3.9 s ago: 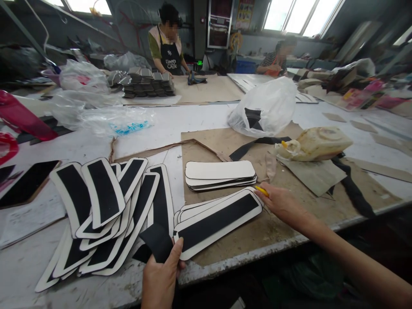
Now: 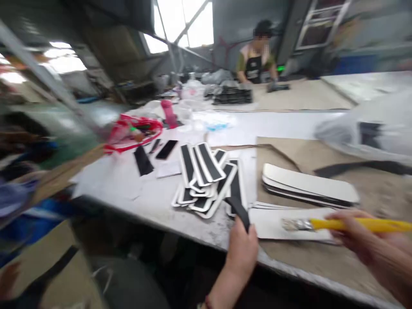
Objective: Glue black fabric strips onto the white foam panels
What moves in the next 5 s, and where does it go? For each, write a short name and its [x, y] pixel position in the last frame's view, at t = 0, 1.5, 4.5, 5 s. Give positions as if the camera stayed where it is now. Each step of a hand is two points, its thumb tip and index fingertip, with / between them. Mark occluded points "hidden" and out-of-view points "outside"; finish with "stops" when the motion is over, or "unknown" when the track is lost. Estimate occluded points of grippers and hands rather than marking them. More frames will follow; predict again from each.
yellow-handled glue brush: hidden [339, 252] outside outside
left hand: [254, 221]/[249, 214] [264, 224]/[258, 228] unknown

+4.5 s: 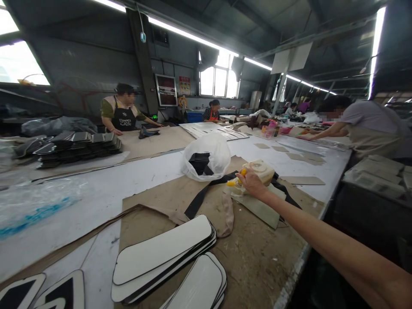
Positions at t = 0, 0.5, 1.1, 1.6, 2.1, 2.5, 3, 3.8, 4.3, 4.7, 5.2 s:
yellow-handled glue brush: [238, 177] [235, 183] [204, 305] outside outside outside [236, 303] hidden outside outside outside
right hand: [236, 173]/[238, 174] [234, 185]/[234, 183] [208, 284]/[204, 285] outside outside outside [235, 301]/[232, 292] outside outside outside outside

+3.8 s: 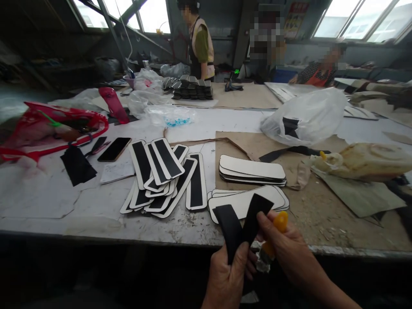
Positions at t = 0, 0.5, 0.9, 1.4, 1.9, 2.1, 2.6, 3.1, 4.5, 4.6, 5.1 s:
yellow-handled glue brush: [272, 240] [255, 202] [228, 198] [233, 201] [275, 190] [273, 189] [279, 187] [287, 194] [288, 200] [288, 200] [294, 194]
white foam panel: [247, 204] [247, 204] [247, 204] [247, 204] [247, 204] [247, 204] [240, 212] [240, 211] [240, 216] [241, 216] [245, 214]
bunch of black fabric strips: [230, 230] [192, 211] [193, 206] [194, 205] [195, 204] [195, 204] [197, 203] [199, 204] [194, 209] stops
black fabric strip: [255, 220] [254, 217] [242, 211] [244, 212] [241, 204] [241, 203] [243, 204] [243, 206] [242, 210] [243, 210] [246, 207]
left hand: [246, 244]/[255, 260] [210, 212]/[207, 214] [210, 209]/[206, 210] [213, 206]/[207, 210] [218, 205]/[208, 210] [218, 205]/[209, 211] [218, 204]/[211, 213] [217, 207]/[211, 218] [213, 212]/[208, 217] [213, 212]/[208, 218] [211, 211]/[209, 222]
right hand: [257, 214]/[263, 228] [244, 206]/[256, 213] [223, 203]/[231, 208] [234, 206]/[239, 208] [267, 192]/[274, 196] [265, 191]/[273, 194] [272, 188]/[277, 189] [281, 193]/[283, 200] [274, 199]/[281, 207] [274, 199]/[281, 207] [278, 193]/[284, 203]

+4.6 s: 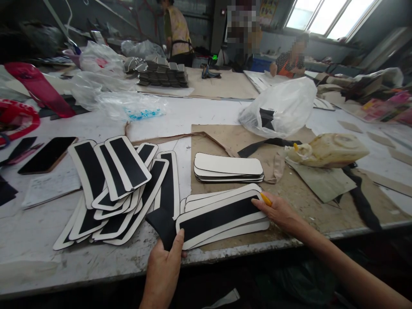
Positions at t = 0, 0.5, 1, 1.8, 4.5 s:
yellow-handled glue brush: [267, 200] [272, 195] [279, 203] [287, 204] [324, 136]
white foam panel: [220, 218] [223, 216] [226, 211] [218, 215] hidden
bunch of black fabric strips: [162, 227] [162, 224] [145, 227] [144, 229] hidden
black fabric strip: [220, 218] [224, 215] [230, 208] [217, 213] hidden
left hand: [185, 229]/[181, 233] [183, 228]/[182, 239] [173, 229]/[168, 225] [171, 226]/[166, 226] unknown
right hand: [252, 200]/[260, 208] [256, 196]/[262, 205] [258, 195]/[262, 203] [264, 192]/[268, 202] [327, 124]/[322, 134]

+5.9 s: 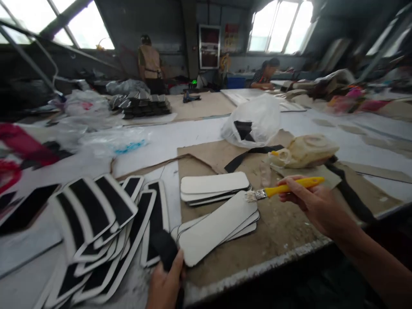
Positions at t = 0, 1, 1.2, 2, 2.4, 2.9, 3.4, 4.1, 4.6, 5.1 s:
yellow-handled glue brush: [283, 189] [262, 208] [262, 210] [242, 224] [261, 219] [251, 251] [238, 299] [267, 232] [198, 229] [196, 230]
bunch of black fabric strips: hidden [163, 255] [162, 255] [162, 254] [162, 255] [156, 256] [190, 288] outside [159, 259] [160, 254]
black fabric strip: hidden hidden hidden hidden hidden hidden hidden [250, 249] [218, 241] [220, 238]
right hand: [287, 182]/[280, 184] [259, 208]/[257, 205] [257, 212]/[253, 208] [241, 225]/[237, 221] [259, 220]/[253, 214] [246, 254]/[238, 252] [202, 288]/[213, 288] [239, 217]/[239, 211] [192, 239]/[200, 241] [191, 237]/[200, 237]

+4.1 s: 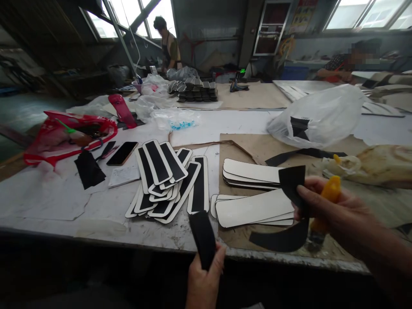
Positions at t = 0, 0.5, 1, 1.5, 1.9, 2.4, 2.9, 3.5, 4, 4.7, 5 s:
yellow-handled glue brush: [324, 212] [237, 199] [233, 201] [261, 208] [287, 196] [294, 198] [303, 188] [330, 207] [320, 214] [348, 240] [347, 243]
white foam panel: [256, 208] [256, 208] [256, 208] [256, 208] [256, 208] [256, 208] [254, 206] [264, 209] [250, 225] [262, 229] [264, 229]
bunch of black fabric strips: [203, 238] [204, 208] [204, 206] [207, 205] [207, 205] [207, 204] [209, 204] [199, 209] [194, 215] [200, 214] [201, 213]
black fabric strip: [299, 221] [255, 213] [255, 214] [252, 215] [252, 207] [250, 208] [254, 207] [264, 209] [249, 225] [261, 229] [263, 228]
left hand: [226, 246]/[223, 251] [219, 213]/[215, 209] [220, 211]/[216, 210] [219, 210]/[210, 206] [221, 209]/[207, 206] [223, 208]/[211, 208] [223, 208]/[211, 206] [215, 211]/[211, 214] [213, 221]/[208, 221] [220, 224]/[214, 221] [218, 224]/[215, 221]
right hand: [295, 192]/[290, 190] [231, 204]/[237, 209] [229, 204]/[235, 208] [257, 211]/[262, 213] [281, 196]/[288, 200] [278, 196]/[285, 196] [288, 187]/[291, 192] [300, 192]/[305, 197] [296, 211]/[301, 219] [317, 220]/[317, 227] [322, 219]/[316, 227]

